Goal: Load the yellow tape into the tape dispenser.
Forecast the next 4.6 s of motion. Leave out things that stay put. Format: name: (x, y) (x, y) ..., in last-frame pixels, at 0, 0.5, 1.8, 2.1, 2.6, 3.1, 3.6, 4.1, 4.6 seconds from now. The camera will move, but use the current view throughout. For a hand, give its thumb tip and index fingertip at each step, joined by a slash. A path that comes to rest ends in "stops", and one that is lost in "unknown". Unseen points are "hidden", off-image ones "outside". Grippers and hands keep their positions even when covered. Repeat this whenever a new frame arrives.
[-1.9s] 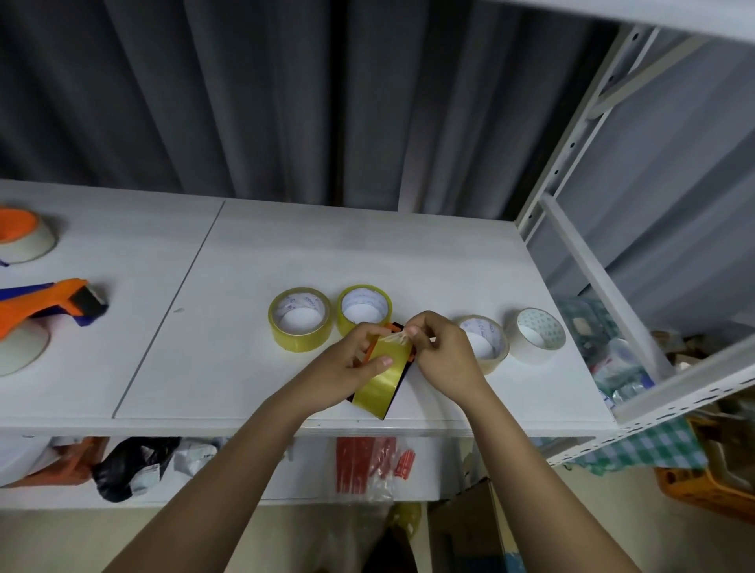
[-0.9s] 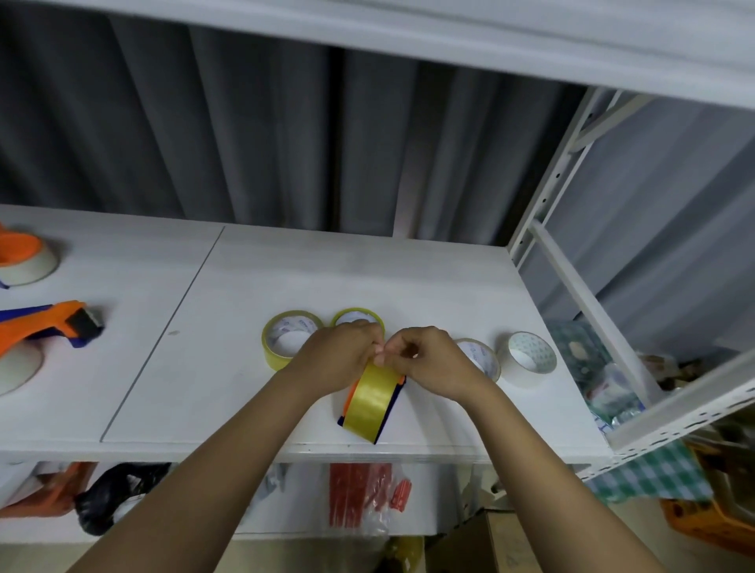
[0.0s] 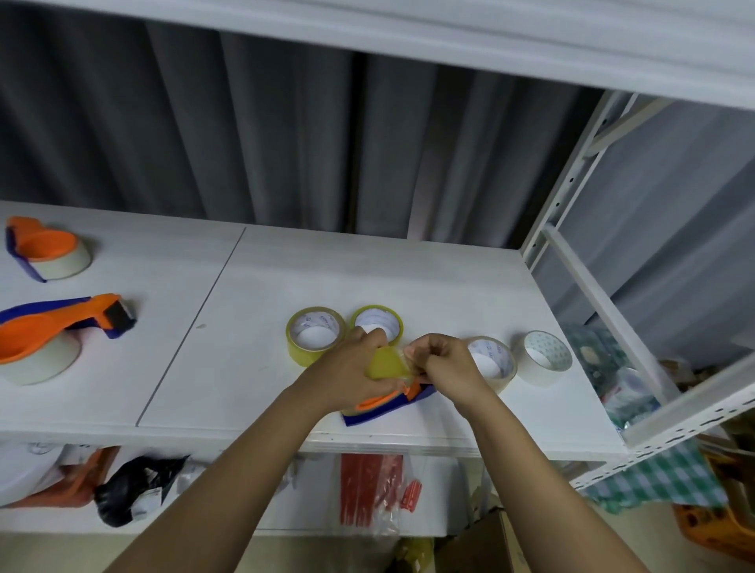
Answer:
left hand: (403, 383)/(380, 359) (394, 388)/(375, 364) (381, 381)/(357, 355) (378, 384)/(358, 355) (385, 386)/(359, 353) (375, 386)/(345, 363) (383, 370)/(364, 354) stops
right hand: (413, 353)/(407, 361) (421, 369)/(408, 367) (421, 351)/(415, 355) (425, 353)/(420, 359) (431, 360)/(428, 365) (426, 355)/(423, 362) (429, 355)/(428, 364) (427, 349)/(426, 358) (426, 347)/(425, 356)

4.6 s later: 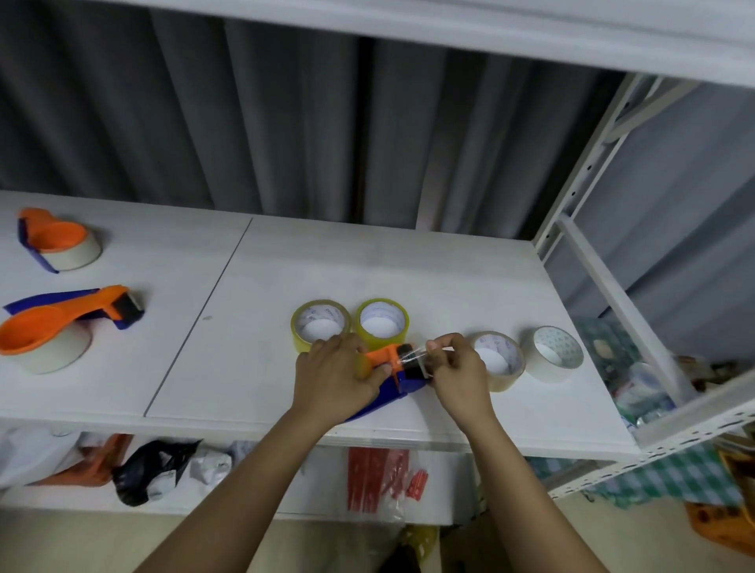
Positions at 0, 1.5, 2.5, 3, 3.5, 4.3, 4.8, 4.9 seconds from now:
orange and blue tape dispenser with yellow tape: (382, 373) (373, 358) stops
left hand: (389, 360)/(363, 348) (381, 360)/(351, 343) (379, 362)/(352, 334) (365, 342)/(349, 345) (360, 332)/(351, 342) (360, 338)/(346, 345) stops
right hand: (431, 343)/(430, 352) (425, 341)/(418, 341) (424, 348)/(420, 348) (424, 353)/(420, 349) (419, 354)/(415, 351) (414, 354)/(414, 356) (413, 360)/(417, 364) (413, 360)/(417, 364)

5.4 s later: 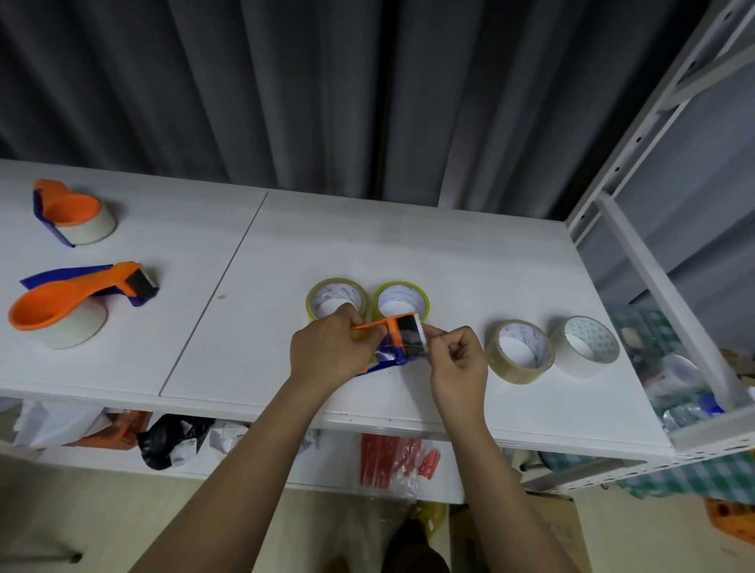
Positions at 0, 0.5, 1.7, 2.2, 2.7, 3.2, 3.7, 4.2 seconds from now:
orange and blue tape dispenser with yellow tape: (389, 340) (391, 340) (376, 335) (374, 336) (370, 339) (378, 345) stops
left hand: (376, 323)/(358, 330) (374, 317)/(362, 324) (392, 358)/(366, 326) (392, 366)/(362, 322) (389, 367)/(359, 323) (396, 371)/(363, 328) stops
right hand: (434, 339)/(439, 351) (436, 332)/(434, 337) (445, 307)/(440, 314) (411, 332)/(408, 333) (453, 340)/(449, 326) (412, 326)/(403, 346) (418, 325)/(407, 328) (419, 329)/(412, 327)

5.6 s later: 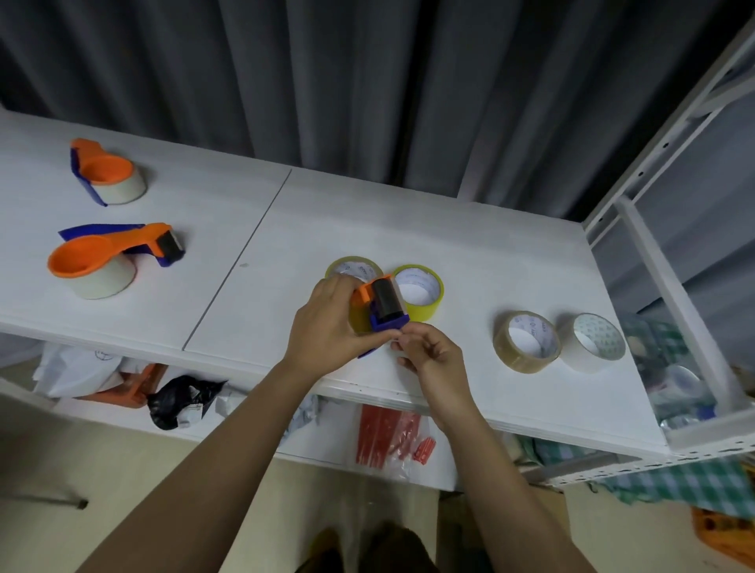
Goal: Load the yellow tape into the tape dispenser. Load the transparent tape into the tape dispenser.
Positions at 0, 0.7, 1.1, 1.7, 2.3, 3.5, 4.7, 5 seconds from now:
orange and blue tape dispenser with yellow tape: (376, 307) (332, 299) (265, 270) (90, 229) outside outside outside outside
orange and blue tape dispenser: (100, 169) (100, 169) (100, 169) (100, 169) (100, 169) (93, 161) (257, 248) (336, 291)
transparent tape roll: (119, 188) (119, 188) (119, 188) (119, 188) (119, 188) hidden (288, 269) (377, 308)
left hand: (402, 331)/(367, 291) (367, 272)/(320, 269) (198, 218)/(209, 220) outside outside outside (188, 222)/(217, 179) (302, 241)/(324, 221)
right hand: (403, 338)/(396, 329) (298, 399)/(360, 261) (200, 344)/(276, 220) outside/(53, 190) outside (26, 170)/(31, 162) (236, 209)/(224, 222) (361, 263)/(352, 274)

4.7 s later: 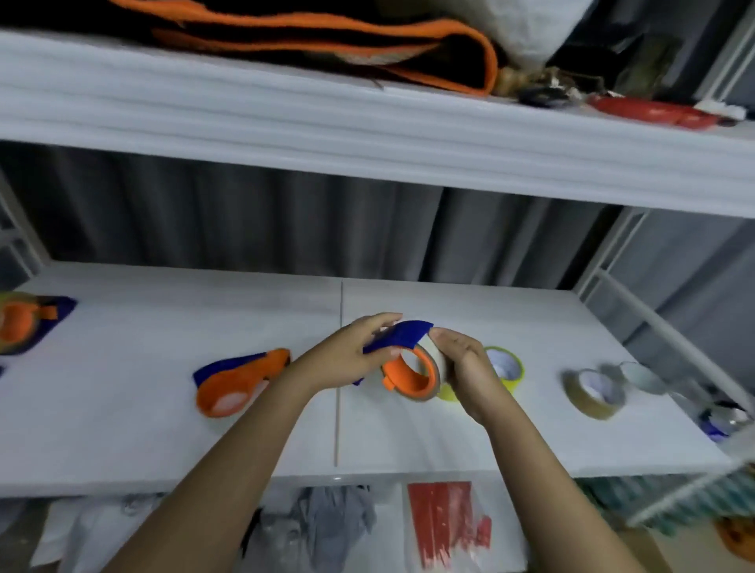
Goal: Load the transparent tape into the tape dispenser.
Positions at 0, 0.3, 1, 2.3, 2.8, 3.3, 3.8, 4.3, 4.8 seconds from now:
orange and blue tape dispenser: (402, 357) (473, 381) (516, 352) (559, 376) (579, 379) (578, 391) (585, 390) (577, 382) (570, 376)
transparent tape roll: (420, 370) (494, 389) (533, 369) (546, 342) (552, 353) (551, 364) (558, 364) (555, 357) (546, 353)
left hand: (400, 347)/(402, 310) (497, 348)/(493, 330) (523, 328)/(518, 312) (564, 330)/(549, 313) (606, 329)/(593, 321) (593, 335)/(585, 338) (598, 338)/(593, 331) (596, 333)/(578, 318) (577, 327)/(564, 316)
right hand: (433, 331)/(413, 342) (533, 356)/(508, 366) (579, 342)/(560, 348) (625, 352)/(623, 326) (640, 356)/(612, 337) (635, 372)/(608, 347) (630, 369)/(619, 344) (619, 358)/(614, 335) (613, 346)/(599, 332)

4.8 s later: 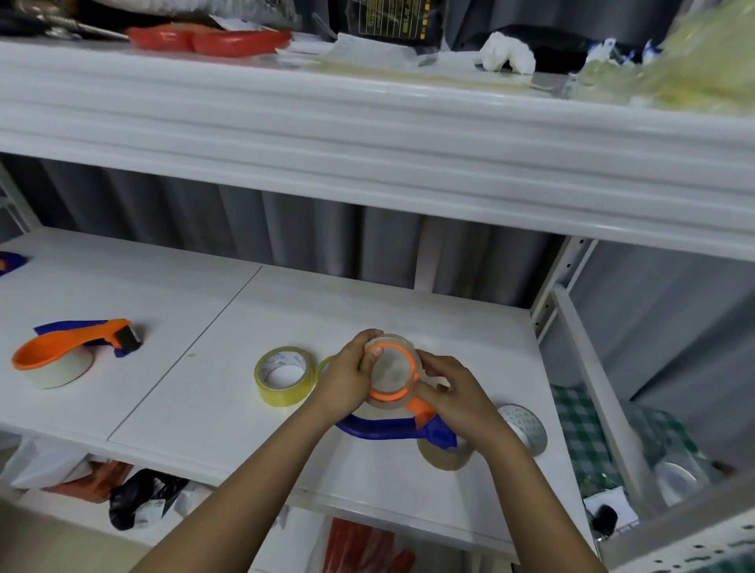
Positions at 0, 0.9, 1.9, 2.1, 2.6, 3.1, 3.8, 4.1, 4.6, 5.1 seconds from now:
orange and blue tape dispenser: (400, 403) (406, 396) (360, 427) (356, 427) (360, 403) (359, 379) (326, 377) (318, 375) (332, 382) (341, 391)
transparent tape roll: (390, 371) (408, 372) (391, 390) (390, 390) (390, 393) (401, 372) (443, 377) (450, 385) stops
bright yellow tape roll: (327, 367) (327, 367) (327, 367) (327, 367) (327, 367) (327, 367) (327, 367) (327, 367) (363, 412) (392, 388)
left hand: (377, 342)/(382, 327) (393, 348)/(393, 324) (380, 328)/(392, 337) (376, 333)/(383, 342) (369, 343)/(377, 342) (341, 323)/(352, 323) (322, 330)/(328, 322) (310, 328)/(316, 323) (328, 333)/(336, 329) (339, 341)/(346, 339)
right hand: (405, 373)/(401, 352) (421, 368)/(420, 343) (369, 423)/(394, 335) (363, 420)/(390, 340) (391, 371)/(399, 339) (426, 336)/(408, 337) (418, 387)/(451, 356) (399, 384)/(396, 343) (351, 436)/(357, 385) (374, 392)/(397, 344)

